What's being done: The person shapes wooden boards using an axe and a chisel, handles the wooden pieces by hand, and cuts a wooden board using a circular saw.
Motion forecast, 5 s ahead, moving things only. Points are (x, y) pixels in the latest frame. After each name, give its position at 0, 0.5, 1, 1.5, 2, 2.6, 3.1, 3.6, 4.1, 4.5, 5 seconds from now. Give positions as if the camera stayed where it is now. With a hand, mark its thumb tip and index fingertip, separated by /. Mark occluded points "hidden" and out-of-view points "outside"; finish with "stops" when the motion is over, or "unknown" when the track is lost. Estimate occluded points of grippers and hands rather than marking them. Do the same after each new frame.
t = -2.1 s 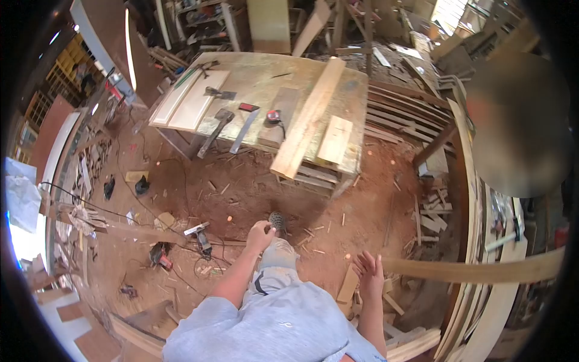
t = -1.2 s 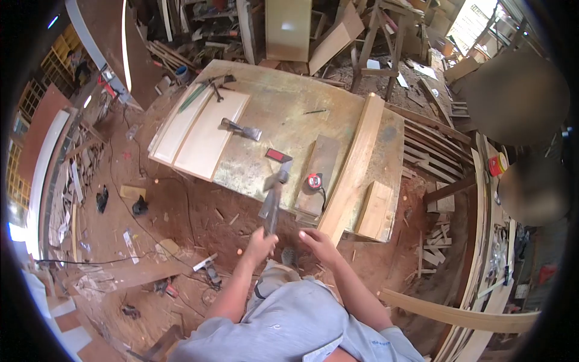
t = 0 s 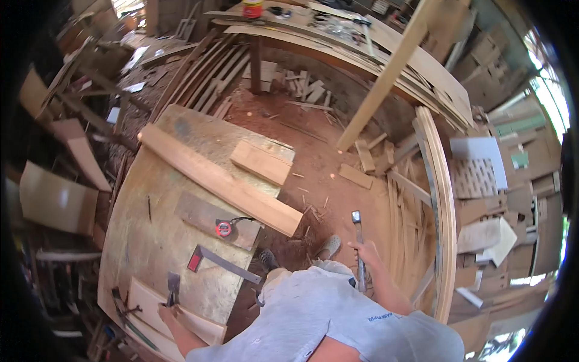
axe with dark wooden handle: (360, 244) (392, 250) (433, 281) (423, 316) (392, 324) outside outside outside outside stops
wide chisel with wooden handle: (173, 293) (183, 238) (460, 214) (485, 248) (484, 289) (485, 347) (483, 356) (482, 351) outside stops
left hand: (174, 305)/(167, 305) (170, 219)/(172, 219) (439, 215)/(436, 208) (458, 246)/(459, 242) (460, 282)/(459, 281) (469, 336)/(471, 333) (472, 343)/(471, 343) (475, 335)/(473, 337) (450, 355)/(447, 358) stops
right hand: (350, 243)/(354, 249) (375, 248)/(377, 255) (421, 276)/(416, 281) (418, 312)/(414, 319) (390, 316)/(380, 323) outside outside outside outside stops

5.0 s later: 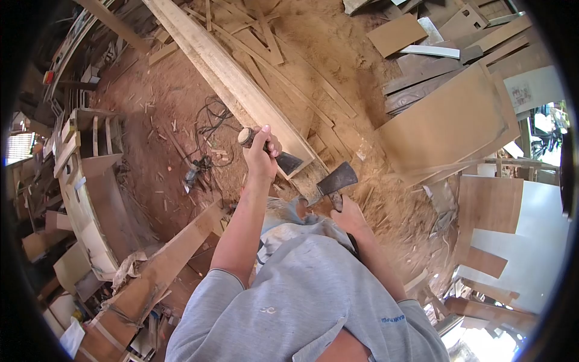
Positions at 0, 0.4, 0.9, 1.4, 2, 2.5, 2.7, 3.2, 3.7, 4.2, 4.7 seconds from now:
axe with dark wooden handle: (337, 199) (337, 200) (346, 194) (347, 194) (314, 130) (276, 67) outside (337, 14) (299, 111) (310, 148) (312, 152)
wide chisel with wooden handle: (271, 151) (276, 151) (277, 152) (277, 152) (274, 149) (272, 143) (272, 143) (272, 144) (279, 147) (283, 152) (287, 155)
left hand: (265, 127)/(262, 138) (276, 126)/(271, 140) (279, 126)/(274, 139) (280, 128)/(277, 138) (282, 131)/(279, 138) (284, 131)/(284, 141) (285, 132)/(285, 145) (284, 134)/(285, 144) (292, 140)/(290, 149) (295, 139)/(294, 149) (298, 146)/(296, 150)
right hand: (334, 210)/(341, 204) (332, 211)/(341, 203) (342, 204)/(348, 196) (342, 204)/(349, 196) (307, 145)/(313, 116) (262, 87)/(287, 61) outside (235, 7)/outside (312, 125)/(310, 101) (326, 159)/(323, 141) (325, 162)/(323, 140)

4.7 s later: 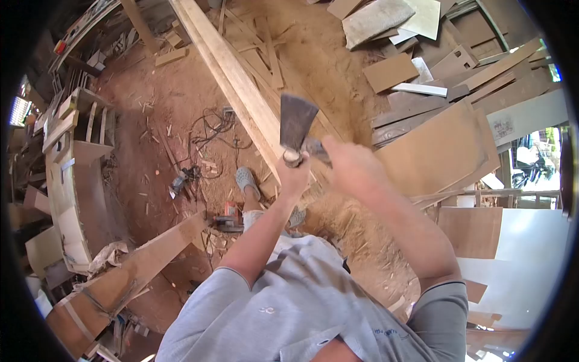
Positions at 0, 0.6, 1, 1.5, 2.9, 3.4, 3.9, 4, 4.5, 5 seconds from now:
axe with dark wooden handle: (321, 152) (329, 129) (348, 156) (373, 171) (447, 74) (384, 53) (331, 109) (357, 100) (325, 159) (330, 171)
wide chisel with wooden handle: (293, 158) (293, 159) (285, 172) (294, 165) (296, 155) (301, 158) (301, 160) (301, 160) (301, 165) (303, 177)
left hand: (304, 152)/(302, 155) (306, 153)/(305, 157) (292, 157)/(288, 162) (299, 147)/(295, 154) (310, 146)/(305, 157) (314, 151)/(309, 159) (314, 153)/(311, 158) (314, 154)/(311, 158) (314, 155)/(312, 155) (318, 168)/(317, 159)
right hand: (332, 161)/(332, 143) (321, 156)/(332, 140) (349, 173)/(356, 159) (365, 182)/(375, 174) (401, 35)/(415, 16) (350, 52)/(372, 33) (339, 135)/(349, 116) (334, 126)/(349, 109) (337, 174)/(340, 158) (344, 179)/(346, 167)

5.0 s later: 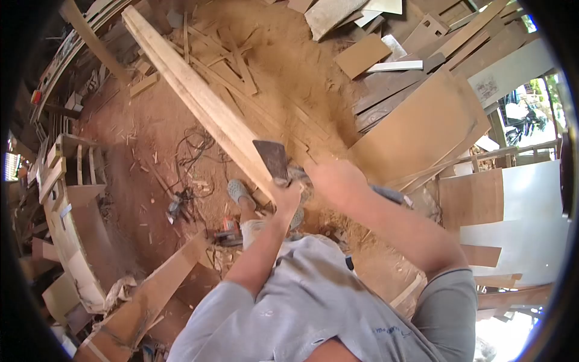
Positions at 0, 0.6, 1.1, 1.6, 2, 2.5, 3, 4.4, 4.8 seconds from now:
axe with dark wooden handle: (303, 175) (311, 159) (323, 177) (333, 184) (304, 156) (149, 106) (122, 61) (99, 43) (119, 20)
wide chisel with wooden handle: (282, 184) (280, 175) (269, 189) (224, 192) (177, 170) (106, 136) (100, 60) (94, 51) hidden
left hand: (296, 172)/(293, 163) (288, 161)/(285, 163) (282, 181)/(275, 182) (234, 177)/(230, 187) (191, 158)/(186, 165) (117, 135)/(110, 128) (113, 69)/(115, 52) (102, 39)/(104, 37) (117, 22)/(119, 20)
right hand: (320, 180)/(319, 168) (323, 176)/(327, 157) (331, 191)/(335, 178) (324, 195)/(334, 192) (291, 165)/(301, 165) (138, 117)/(151, 119) (114, 72)/(114, 72) (146, 46)/(159, 49) (135, 45)/(153, 28)

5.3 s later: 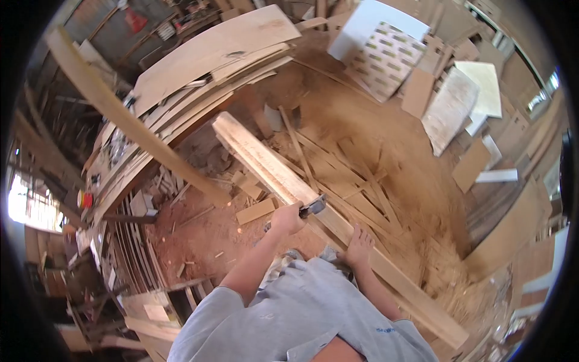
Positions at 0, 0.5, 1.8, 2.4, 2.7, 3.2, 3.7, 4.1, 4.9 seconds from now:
axe with dark wooden handle: (300, 212) (229, 272) (187, 361) hidden hidden hidden hidden (191, 361) (191, 361)
long rebated wooden beam: (326, 220) (326, 220) (326, 220) (326, 220) (326, 220) (363, 254) (342, 257) (339, 249) (182, 180)
left hand: (305, 217)/(300, 211) (221, 262)/(221, 266) (179, 361)/outside (211, 274)/(208, 265) (332, 235)/(349, 216) (329, 246)/(356, 228) (325, 265)/(347, 246) (307, 257)/(317, 232) (177, 281)/(160, 273)
right hand: (337, 256)/(359, 225) (272, 248)/(268, 232) (194, 321)/(194, 312) (299, 291)/(309, 283) (371, 278)/(372, 276) (408, 295)/(394, 294) (416, 309)/(405, 303) (448, 294)/(445, 274) (154, 192)/(165, 176)

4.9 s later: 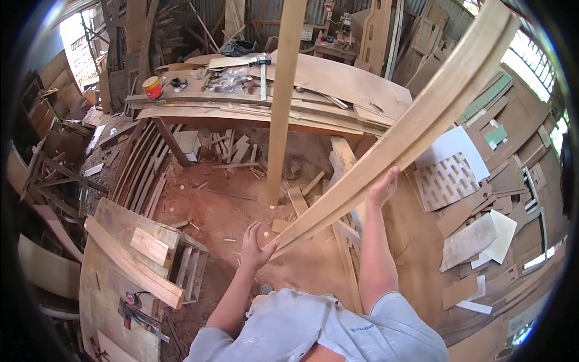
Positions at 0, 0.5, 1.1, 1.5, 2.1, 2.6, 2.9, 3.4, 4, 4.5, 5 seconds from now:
long rebated wooden beam: (371, 172) (359, 125) (317, 73) (268, 49) (253, 47) (250, 38) (249, 39) (249, 39) (249, 39) (249, 39) hidden
long rebated wooden beam: (283, 91) (283, 91) (283, 91) (288, 71) (294, 48) (299, 47) (292, 54) (289, 61) (326, 68) (344, 161) (349, 267)
left hand: (278, 243)/(261, 223) (299, 181)/(294, 170) (302, 121)/(291, 123) (250, 82)/(248, 83) (241, 71)/(241, 74) (239, 62)/(230, 62) (276, 50)/(273, 47) (283, 55)/(285, 57) (301, 35)/(314, 35) (345, 106)/(355, 114) (357, 198)/(362, 206)
right hand: (398, 168)/(388, 162) (363, 141)/(351, 143) (329, 90)/(317, 93) (263, 53)/(259, 60) (263, 58)/(281, 53) (271, 58)/(295, 51) (270, 66)/(295, 59) (290, 84)/(291, 89) (315, 81)/(321, 97) (355, 181)/(359, 199) (382, 262)/(378, 278)

